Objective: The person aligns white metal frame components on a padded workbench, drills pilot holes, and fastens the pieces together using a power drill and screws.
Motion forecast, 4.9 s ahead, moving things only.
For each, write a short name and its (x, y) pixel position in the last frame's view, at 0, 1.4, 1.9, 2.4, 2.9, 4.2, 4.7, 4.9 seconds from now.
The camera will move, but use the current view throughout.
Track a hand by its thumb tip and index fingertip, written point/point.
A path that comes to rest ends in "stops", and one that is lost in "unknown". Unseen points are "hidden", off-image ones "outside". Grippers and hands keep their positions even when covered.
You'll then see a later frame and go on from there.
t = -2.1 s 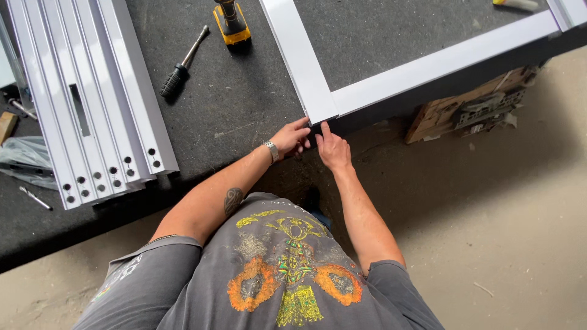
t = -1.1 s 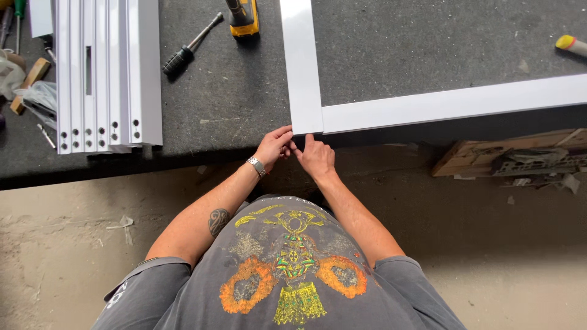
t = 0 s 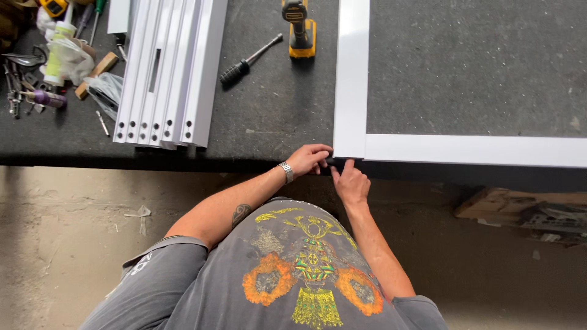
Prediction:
yellow and black cordless drill: (299, 26) (299, 26) (299, 26) (299, 26) outside (217, 94) (208, 98) (211, 105)
black screwdriver handle with metal shaft: (238, 71) (239, 75) (249, 90) (231, 96) (243, 72) stops
metal nut driver bit: (276, 39) (279, 41) (258, 73) (276, 80) (313, 85) (254, 61) (237, 64) (232, 68)
left hand: (326, 153)/(333, 149) (274, 49)/(270, 45) (250, 81)/(256, 78) (267, 82)/(271, 82) (312, 15)/outside (206, 111)/(226, 97) (196, 116)/(219, 102) (205, 123)/(224, 107)
right hand: (332, 170)/(350, 164) (339, 190)/(343, 188) (302, 98)/(298, 91) (276, 73)/(275, 74) (319, 82)/(321, 79) (260, 61)/(256, 56) (241, 65)/(238, 59) (237, 68)/(237, 62)

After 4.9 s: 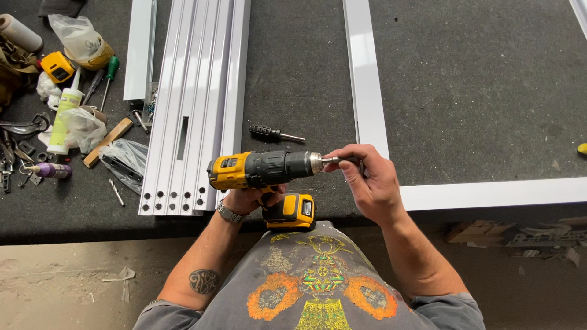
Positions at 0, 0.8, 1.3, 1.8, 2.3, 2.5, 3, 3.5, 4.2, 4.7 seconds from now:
yellow and black cordless drill: (260, 174) (254, 180) (255, 180) (255, 181) (255, 181) (251, 182) (244, 180) (246, 181) stops
metal nut driver bit: (334, 160) (328, 170) (328, 172) (330, 175) (326, 176) (327, 174) (333, 173) (322, 174) (319, 176) (318, 181)
left hand: (263, 195)/(279, 177) (254, 200)/(273, 181) (253, 205)/(273, 181) (261, 206)/(275, 181) (256, 203)/(282, 191) (250, 205)/(278, 189) (243, 203)/(268, 182) (244, 203)/(269, 182) (247, 206)/(275, 181) (252, 207)/(276, 182)
right hand: (343, 162)/(337, 155) (336, 171)/(331, 165) (335, 173)/(332, 167) (334, 179)/(332, 171) (330, 181)/(331, 179) (332, 177)/(330, 172) (340, 178)/(340, 170) (324, 177)/(325, 171) (319, 179)/(321, 173) (317, 186)/(318, 182)

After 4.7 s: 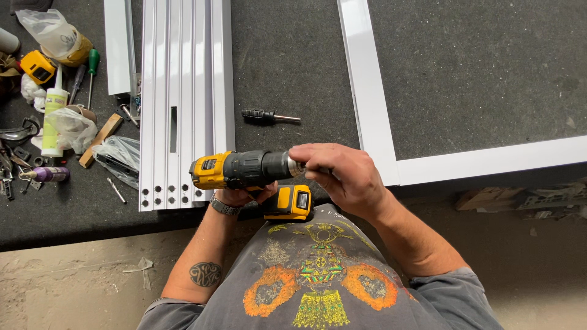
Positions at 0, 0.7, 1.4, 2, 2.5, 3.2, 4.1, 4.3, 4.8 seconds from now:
yellow and black cordless drill: (241, 173) (244, 170) (278, 157) (325, 157) (319, 168) (334, 189) (326, 196) (326, 196) (325, 203)
metal nut driver bit: (307, 167) (323, 149) (258, 65) (288, 87) (296, 91) (300, 107) (297, 110) (298, 112) (305, 117)
left hand: (248, 196)/(270, 168) (258, 196)/(268, 166) (303, 167)/(268, 147) (255, 102)/(284, 94) (287, 87)/(318, 95) (275, 108)/(317, 95) (273, 114)/(312, 105) (273, 117)/(313, 107) (276, 127)/(299, 151)
right hand: (307, 173)/(307, 168) (312, 160)/(312, 126) (299, 223)/(291, 140) (304, 178)/(295, 160) (306, 173)/(297, 155) (337, 184)/(328, 169) (336, 188)/(327, 174) stops

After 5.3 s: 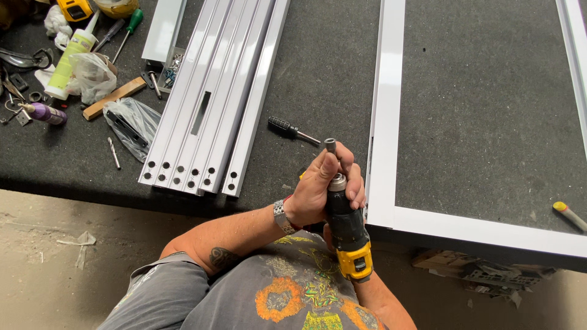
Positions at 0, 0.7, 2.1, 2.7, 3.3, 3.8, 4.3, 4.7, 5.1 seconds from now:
yellow and black cordless drill: (349, 235) (346, 240) (345, 239) (344, 239) (344, 239) (344, 239) (343, 239) (344, 241) (340, 246)
metal nut driver bit: (331, 149) (333, 158) (335, 158) (334, 158) (334, 157) (333, 157) (335, 158) (338, 160) (342, 177)
left hand: (329, 154)/(346, 169) (326, 163)/(342, 186) (327, 159)/(348, 184) (327, 159)/(348, 184) (328, 160)/(349, 183) (328, 160)/(349, 184) (328, 162)/(348, 181) (331, 165)/(348, 185) (335, 186)/(358, 201)
right hand: (337, 224)/(331, 209) (337, 227)/(331, 211) (339, 229)/(332, 213) (340, 229)/(332, 215) (343, 230)/(334, 215) (345, 231)/(336, 216) (346, 232)/(336, 218) stops

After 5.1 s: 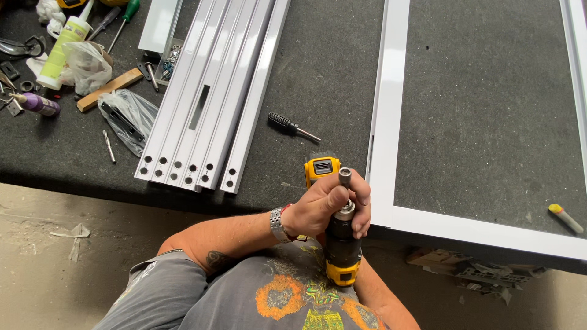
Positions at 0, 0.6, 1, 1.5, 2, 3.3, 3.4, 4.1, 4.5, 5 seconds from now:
yellow and black cordless drill: (341, 248) (338, 253) (339, 253) (338, 254) (338, 254) (352, 235) (369, 228) (328, 206) (341, 239) (397, 213)
metal nut driver bit: (345, 178) (340, 183) (340, 181) (341, 179) (339, 182) (324, 154) (318, 157) (321, 124) (309, 148) (396, 131)
left hand: (341, 189)/(363, 204) (338, 194)/(363, 211) (340, 195)/(365, 208) (334, 188)/(360, 209) (337, 192)/(355, 208) (359, 209)/(357, 195) (364, 212)/(359, 196) (352, 163)/(345, 160) (352, 203)/(349, 194) (323, 167)/(324, 156)
right hand: (349, 234)/(338, 218) (350, 235)/(338, 220) (351, 237)/(340, 223) (353, 237)/(340, 223) (356, 238)/(343, 224) (357, 225)/(339, 209) (360, 227)/(340, 209) (341, 194)/(335, 179) (339, 199)/(334, 194) (367, 218)/(373, 198)

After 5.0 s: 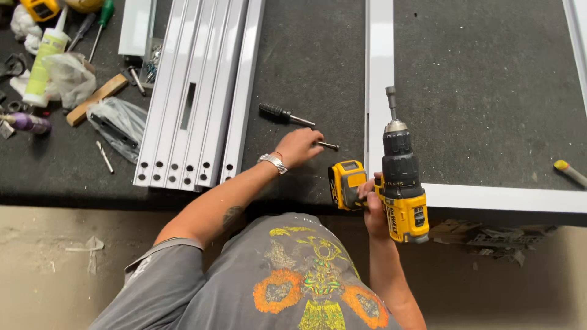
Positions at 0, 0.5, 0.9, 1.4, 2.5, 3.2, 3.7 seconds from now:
yellow and black cordless drill: (401, 183) (365, 212) (351, 251) (344, 303) (316, 271) (253, 245) (290, 249)
metal nut driver bit: (392, 100) (362, 139) (346, 173) (342, 222) (343, 209) (318, 215) hidden
long metal screw: (327, 145) (337, 138) (339, 154) (344, 224) (355, 184) (339, 205) (373, 213)
left hand: (322, 148)/(322, 136) (331, 140)/(334, 138) (338, 159)/(346, 163) (338, 224)/(348, 232) (335, 240)/(350, 217) (304, 226)/(330, 209) (257, 251)/(280, 235)
right hand: (371, 192)/(375, 172) (340, 217)/(345, 202) (333, 254)/(333, 249) (329, 304)/(332, 301) (295, 293)/(320, 277) (361, 224)/(341, 204) (368, 210)/(356, 214)

